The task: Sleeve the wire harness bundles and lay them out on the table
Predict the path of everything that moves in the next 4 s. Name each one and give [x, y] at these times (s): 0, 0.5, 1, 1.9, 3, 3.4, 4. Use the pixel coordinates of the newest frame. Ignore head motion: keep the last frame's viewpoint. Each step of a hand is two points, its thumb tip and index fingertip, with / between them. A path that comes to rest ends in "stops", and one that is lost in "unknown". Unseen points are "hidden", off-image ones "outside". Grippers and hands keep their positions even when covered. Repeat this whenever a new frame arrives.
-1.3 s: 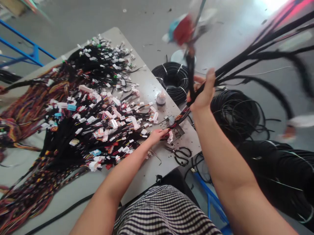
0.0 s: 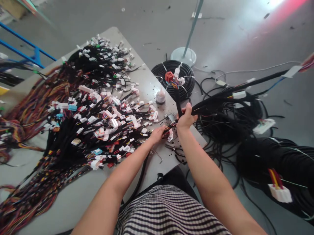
black-branched wire harness with connectors: [181, 117] [175, 121] [174, 121] [170, 125] [160, 127] [161, 126] [199, 158]
black-handled scissors: [178, 153] [178, 153] [178, 153] [178, 153] [177, 158] [172, 145] [167, 159]
long black sleeve tube: [143, 171] [142, 170] [141, 165] [140, 170] [142, 171] [142, 169] hidden
left hand: [166, 124]/[166, 136] [167, 124]/[165, 135] [165, 124]/[162, 136] [167, 125]/[166, 134] [158, 124]/[161, 136] [159, 126]/[161, 135] [196, 166]/[192, 173]
right hand: [190, 103]/[182, 111] [184, 106]/[178, 111] unknown

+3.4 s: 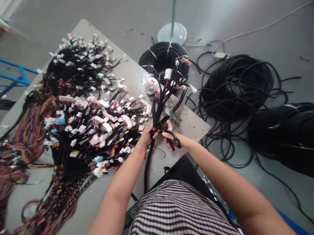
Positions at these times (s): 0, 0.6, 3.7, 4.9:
black-branched wire harness with connectors: [156, 121] [200, 151] hidden hidden
multicolored wire harness with connectors: hidden hidden [67, 192] [75, 208]
black-handled scissors: [172, 138] [174, 154] stops
left hand: [153, 122]/[158, 131] [197, 161]/[195, 167] [69, 186]/[65, 180] outside
right hand: [161, 133]/[166, 143] [200, 142]/[188, 138] [121, 230]/[135, 211] unknown

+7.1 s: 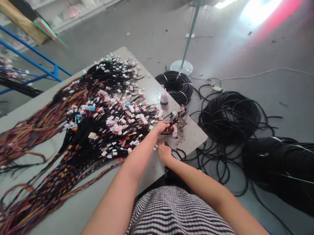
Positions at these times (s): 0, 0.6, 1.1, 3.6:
multicolored wire harness with connectors: [172, 122] [173, 119] [172, 119] [163, 123]
thin metal hook tool: hidden [186, 142] [182, 139] [168, 125]
left hand: [170, 125]/[171, 126] [171, 124]/[171, 124] [172, 123]/[170, 124] [167, 113]/[164, 123]
right hand: [161, 150]/[159, 148] [189, 149]/[186, 148] [186, 145]/[183, 145] [207, 93]/[203, 94]

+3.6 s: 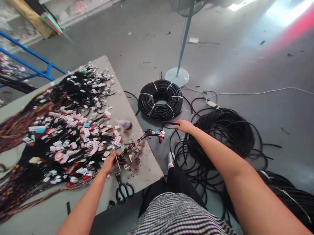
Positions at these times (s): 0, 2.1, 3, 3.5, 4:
neat coil of black tubing: [160, 100] [160, 100] [172, 104] [178, 113] [179, 108]
left hand: [117, 150]/[119, 155] [148, 111]/[149, 113] [175, 112]/[175, 115] [173, 114]/[173, 120] [168, 105]/[170, 108]
right hand: [175, 125]/[174, 123] [187, 140]/[187, 145] [191, 132]/[191, 137] unknown

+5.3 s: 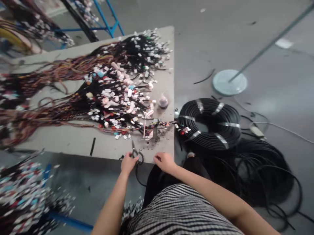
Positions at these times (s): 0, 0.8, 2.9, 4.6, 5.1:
black-handled scissors: [136, 153] [220, 149] [217, 145] [222, 125] [223, 121]
bunch of clear plastic straps: [221, 139] [221, 139] [209, 131] [199, 107] hidden
left hand: [139, 155]/[134, 155] [225, 147]/[221, 152] [205, 138]/[206, 141] [204, 107]/[203, 109] unknown
right hand: [155, 158]/[154, 160] [221, 153]/[220, 151] [210, 141]/[214, 147] [219, 122]/[217, 128] [219, 118]/[221, 123]

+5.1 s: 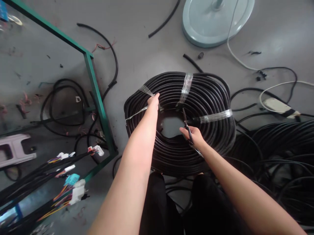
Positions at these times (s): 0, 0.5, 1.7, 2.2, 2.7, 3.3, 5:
black-handled scissors: [188, 131] [169, 111] [210, 113] [249, 139] [233, 149] [246, 156] [216, 214]
bunch of clear plastic straps: hidden hidden [185, 109] [202, 120] [205, 120] [191, 143] hidden
right hand: [180, 127]/[186, 133] [161, 117]/[168, 116] [196, 113]/[202, 118] [233, 131]/[230, 138] [220, 139]/[217, 147] [231, 147]/[228, 155] [210, 209]/[205, 212]

